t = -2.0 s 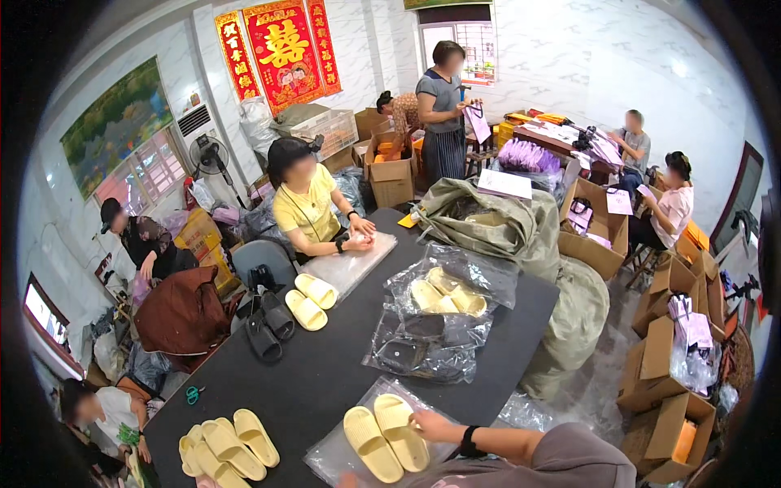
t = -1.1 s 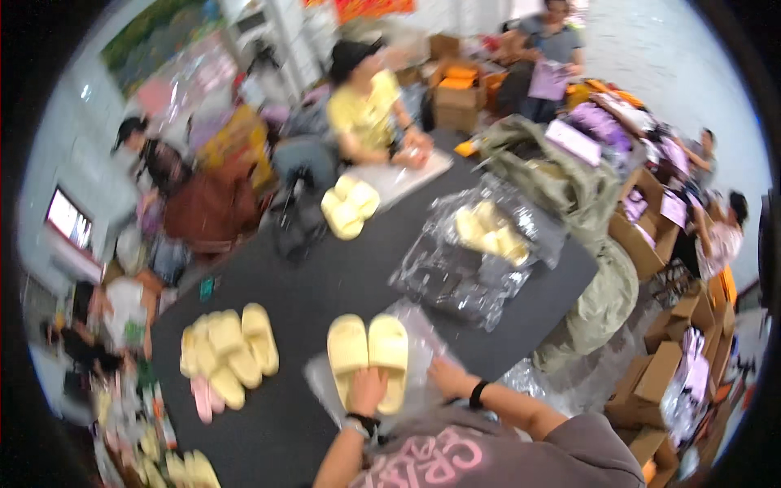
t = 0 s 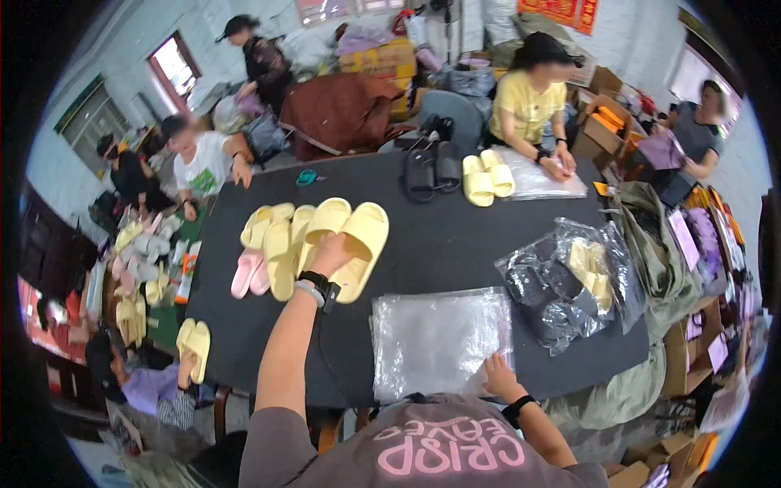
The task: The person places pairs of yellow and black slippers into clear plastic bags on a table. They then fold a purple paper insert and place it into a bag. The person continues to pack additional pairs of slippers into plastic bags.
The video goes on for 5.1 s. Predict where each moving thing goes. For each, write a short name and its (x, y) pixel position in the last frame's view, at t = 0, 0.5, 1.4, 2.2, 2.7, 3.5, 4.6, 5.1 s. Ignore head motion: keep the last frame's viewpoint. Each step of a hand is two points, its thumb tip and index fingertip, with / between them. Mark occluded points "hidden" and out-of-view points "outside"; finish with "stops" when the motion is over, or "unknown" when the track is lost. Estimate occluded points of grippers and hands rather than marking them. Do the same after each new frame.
pair of yellow slippers: (343, 245) (351, 219) stops
pair of black slippers: (549, 295) (549, 295) (543, 291) (447, 334) (442, 333) (445, 341) (434, 352) (430, 353)
clear plastic bag: (549, 299) (549, 299) (545, 292) (457, 331) (456, 330) (470, 341) (464, 349) (435, 346)
left hand: (353, 254)/(345, 243) (406, 340)/(406, 314) (409, 384)/(406, 345) (376, 337)/(384, 341) (395, 348)/(394, 341) (383, 357)/(386, 360) (376, 355)/(375, 353) (378, 355)/(381, 357)
right hand: (483, 386)/(487, 359) (475, 380)/(475, 359) (568, 301)/(566, 298) (474, 353)/(480, 336) (473, 364)/(484, 341) (482, 362)/(472, 370) (477, 362)/(466, 357) (437, 372)/(430, 365)

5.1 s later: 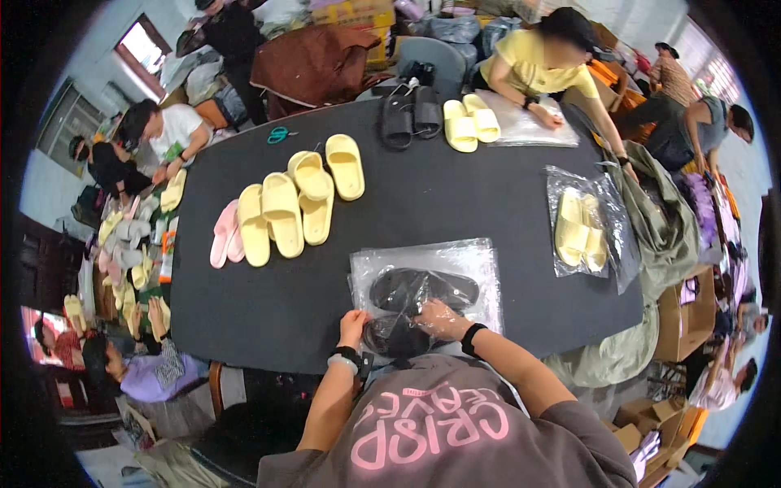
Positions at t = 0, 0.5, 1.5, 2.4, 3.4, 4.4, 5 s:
pair of black slippers: (415, 310) (523, 305) (454, 313) (453, 312) (428, 304) (340, 268) (318, 284)
left hand: (364, 313)/(366, 315) (359, 311)/(364, 314) (363, 264)/(361, 264) (378, 337)/(374, 301) (378, 333)/(372, 308) (348, 296)/(340, 296) (315, 306)/(308, 305)
right hand: (424, 330)/(416, 322) (528, 314)/(528, 310) (454, 327)/(449, 320) (445, 323)/(440, 316) (461, 319)/(459, 301) (477, 330)/(474, 308) (476, 335)/(475, 310)

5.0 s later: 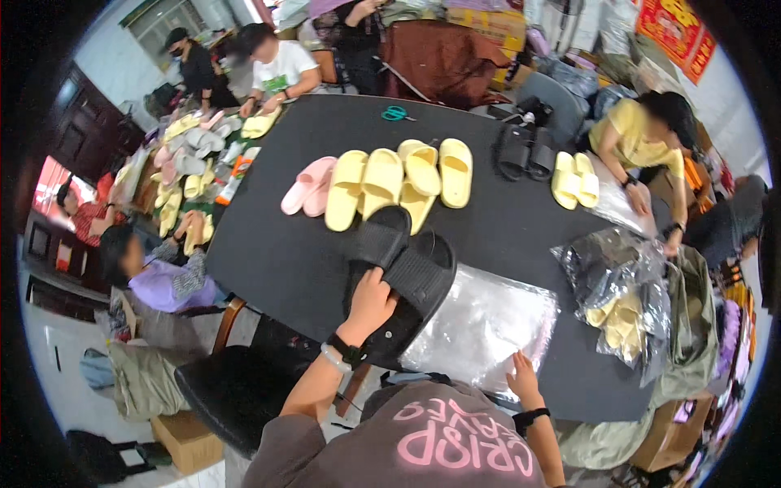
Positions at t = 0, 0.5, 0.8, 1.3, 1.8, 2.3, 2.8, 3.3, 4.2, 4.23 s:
pair of black slippers: (400, 276) (251, 240) (261, 235) stops
pair of black slippers: (607, 264) (607, 264) (607, 264) (607, 264) (613, 265) (582, 290) (483, 334) (481, 333) (487, 333) (490, 334)
clear plastic bag: (603, 266) (603, 266) (603, 266) (603, 266) (606, 263) (574, 284) (480, 331) stops
left hand: (390, 296)/(383, 291) (251, 248)/(255, 238) (344, 274)/(337, 258) (425, 335)/(405, 302) (422, 352)/(428, 326) (425, 368)/(432, 330) (412, 337)/(421, 325) (418, 337)/(416, 328) (414, 341)/(425, 321) (415, 342)/(425, 321)
right hand: (507, 376)/(516, 354) (509, 377)/(519, 355) (507, 375)/(515, 355) (509, 360)/(539, 349) (603, 285)/(607, 272) (587, 302)/(594, 295) (512, 364)/(526, 348) (525, 345)/(539, 337) (485, 353)/(480, 342) (487, 353)/(483, 345)

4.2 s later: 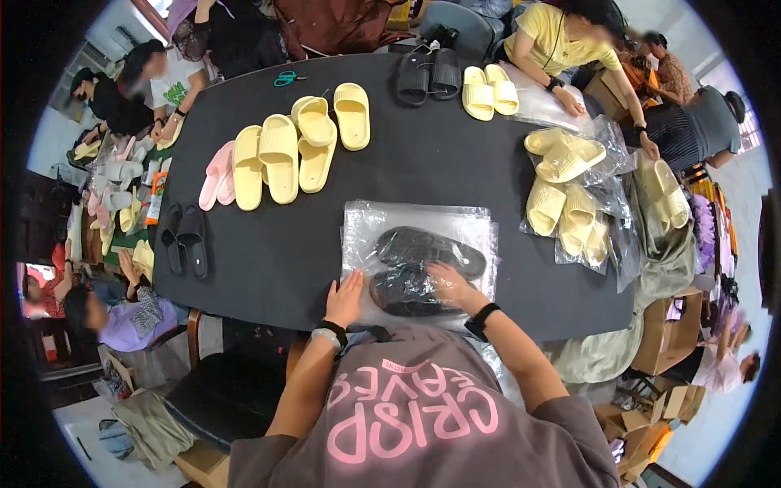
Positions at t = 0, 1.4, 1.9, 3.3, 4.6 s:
pair of black slippers: (425, 270) (428, 270) (427, 271) (192, 258) (197, 258)
pair of yellow slippers: (664, 193) (664, 193) (664, 193) (664, 193) (526, 225)
clear plastic bag: (663, 195) (663, 195) (663, 195) (663, 195) (522, 228)
left hand: (355, 298)/(360, 274) (354, 304)/(340, 289) (356, 292)/(354, 279) (199, 260)/(190, 254) (372, 309)/(373, 278)
right hand: (432, 290)/(426, 282) (460, 277)/(460, 267) (469, 289)/(475, 273) (473, 283)/(480, 269) (535, 221)/(538, 213)

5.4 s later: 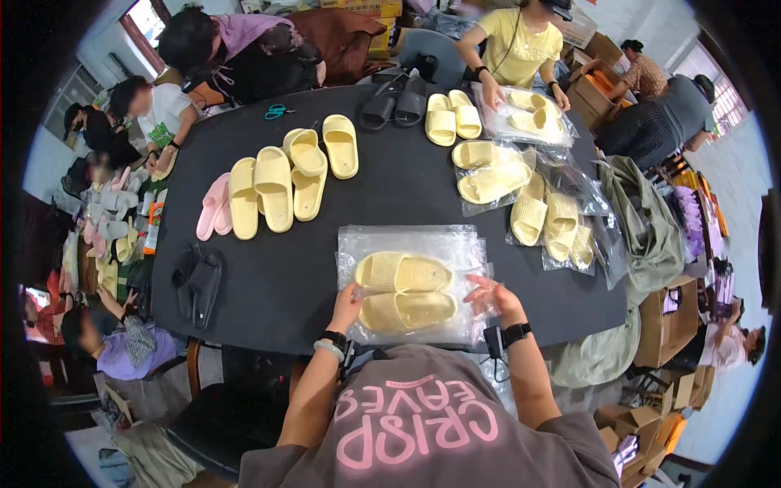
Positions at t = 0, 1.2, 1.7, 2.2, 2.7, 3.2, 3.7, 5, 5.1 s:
pair of yellow slippers: (405, 292) (515, 289) (434, 272) (438, 283) (441, 281) (442, 282) (435, 282) (408, 270) (407, 272)
clear plastic bag: (410, 290) (415, 287) (410, 283) (408, 284) (409, 286) (408, 285) (395, 278) (416, 277) (416, 277)
left hand: (362, 297)/(355, 284) (356, 297)/(357, 300) (351, 288)/(351, 289) (357, 313)/(353, 318) (351, 329)/(350, 334) (352, 341)/(350, 345) (334, 337)/(336, 338) (359, 297)/(349, 260) (361, 297)/(351, 259)
right hand: (495, 280)/(468, 284) (522, 307)/(521, 306) (454, 299)/(447, 294) (438, 290)/(438, 288) (443, 289)/(441, 288) (443, 290)/(441, 286) (436, 292)/(433, 290) (410, 287)/(407, 282) (407, 289)/(404, 282)

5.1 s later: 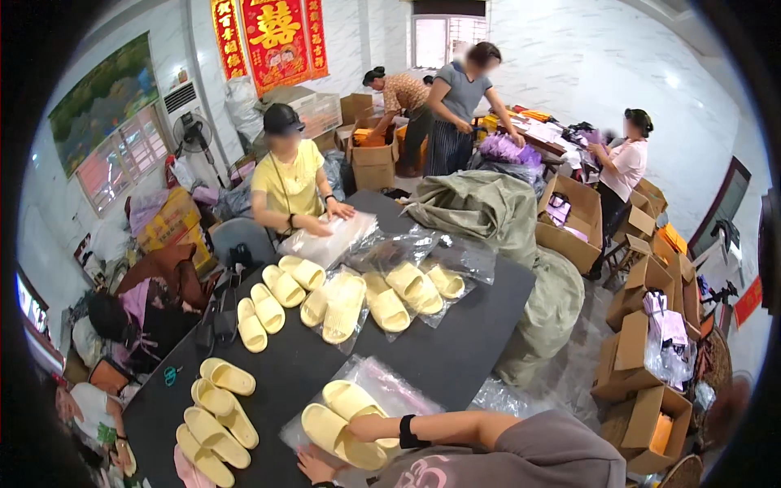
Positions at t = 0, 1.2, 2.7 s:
pair of yellow slippers: (350, 423) (357, 430) outside
left hand: (343, 464)/(311, 446) (370, 445)/(367, 444) outside/(309, 487)
right hand: (360, 434)/(354, 432) (408, 417)/(399, 414) (412, 414)/(402, 409)

